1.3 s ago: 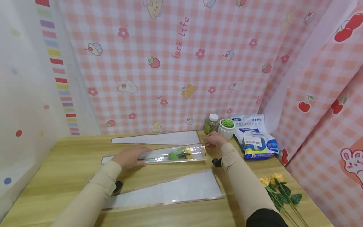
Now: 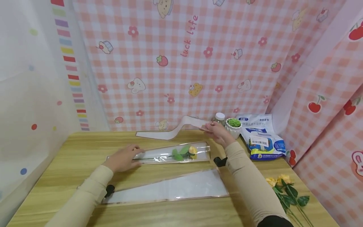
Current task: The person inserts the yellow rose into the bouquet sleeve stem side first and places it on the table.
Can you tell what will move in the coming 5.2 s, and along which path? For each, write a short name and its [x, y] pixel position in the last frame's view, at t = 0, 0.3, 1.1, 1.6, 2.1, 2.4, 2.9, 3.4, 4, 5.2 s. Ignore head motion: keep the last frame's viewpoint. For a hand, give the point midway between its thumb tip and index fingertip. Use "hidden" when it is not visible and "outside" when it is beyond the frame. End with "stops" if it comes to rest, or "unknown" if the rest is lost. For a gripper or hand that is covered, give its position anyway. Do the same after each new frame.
sleeve-wrapped yellow rose: [162, 154] [163, 155] [157, 137] [166, 136] [167, 139] stops
clear and white bouquet sleeve: [175, 131] [179, 135] [174, 131] [179, 107] [180, 128] [175, 145] [160, 154] [158, 159] [144, 162] [140, 163]
left hand: [145, 155] [141, 157] [146, 141] [147, 136] [170, 142] [166, 154] [136, 153] unknown
right hand: [203, 126] [204, 135] [196, 134] [201, 110] [199, 114] [212, 118] [204, 140] [197, 149] [188, 147] [191, 152]

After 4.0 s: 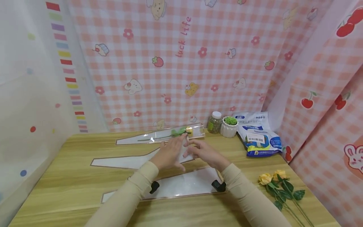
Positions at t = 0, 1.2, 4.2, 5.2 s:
clear and white bouquet sleeve: [142, 161] [138, 162] [131, 165] [130, 165]
yellow rose with stem: [289, 191] [289, 191] hidden [302, 145]

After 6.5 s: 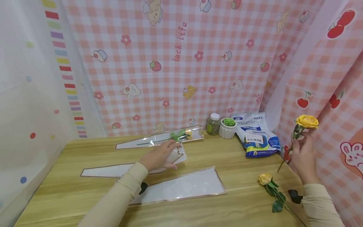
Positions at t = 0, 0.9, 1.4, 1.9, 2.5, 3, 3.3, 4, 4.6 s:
clear and white bouquet sleeve: [130, 168] [130, 168] [130, 168] [132, 168] [132, 168] [134, 167] [136, 167] stops
yellow rose with stem: [295, 141] [279, 127] [261, 126] [248, 125] [233, 122] [224, 123] [219, 125] [210, 134] [201, 139]
left hand: [179, 154] [180, 154] [181, 154] [183, 154] [183, 154] [184, 153] [185, 152] [185, 150] [185, 149]
right hand: [292, 134] [273, 123] [258, 122] [246, 121] [232, 119] [224, 119] [219, 121] [210, 129] [200, 137]

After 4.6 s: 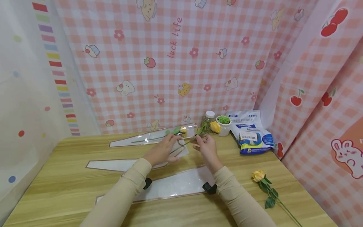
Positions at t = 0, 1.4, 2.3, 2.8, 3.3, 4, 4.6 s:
clear and white bouquet sleeve: [132, 164] [132, 159] [133, 162] [133, 163] [131, 163] [131, 160] [133, 156]
yellow rose with stem: [196, 137] [190, 145] [185, 142] [188, 141] [181, 139] [173, 142] [172, 143]
left hand: [180, 147] [178, 150] [181, 148] [180, 146] [178, 144] [177, 144] [175, 142]
right hand: [195, 134] [188, 142] [184, 142] [191, 137] [197, 129] [188, 135] [182, 139]

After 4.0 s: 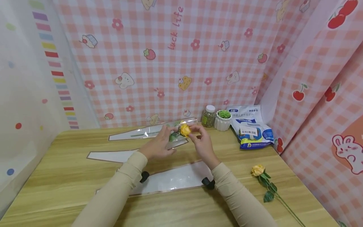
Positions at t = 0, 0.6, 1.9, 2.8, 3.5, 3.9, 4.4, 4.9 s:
clear and white bouquet sleeve: [130, 154] [133, 151] [134, 152] [156, 144] [154, 142] stops
left hand: [176, 139] [175, 137] [167, 140] [162, 141] [142, 145] [139, 144] stops
right hand: [188, 130] [182, 134] [186, 130] [193, 127] [196, 127] [195, 130] [196, 130] [200, 128]

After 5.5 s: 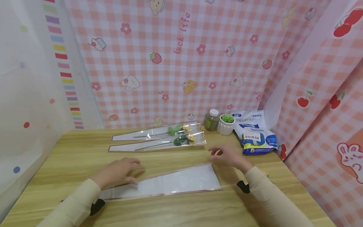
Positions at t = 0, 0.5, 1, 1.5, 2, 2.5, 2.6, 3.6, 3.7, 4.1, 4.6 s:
clear and white bouquet sleeve: [163, 184] [163, 182] [163, 171] [162, 167] [163, 166] [164, 164] [163, 164] [161, 166] [160, 167] [163, 164] [152, 163]
left hand: [143, 172] [138, 183] [134, 170] [134, 165] [134, 165] [134, 165] [134, 165] [134, 165] [134, 164] [165, 158] [199, 155]
right hand: [208, 152] [206, 172] [203, 164] [203, 159] [205, 152] [208, 145] [207, 146] [202, 153] [201, 153] [201, 151] [201, 150]

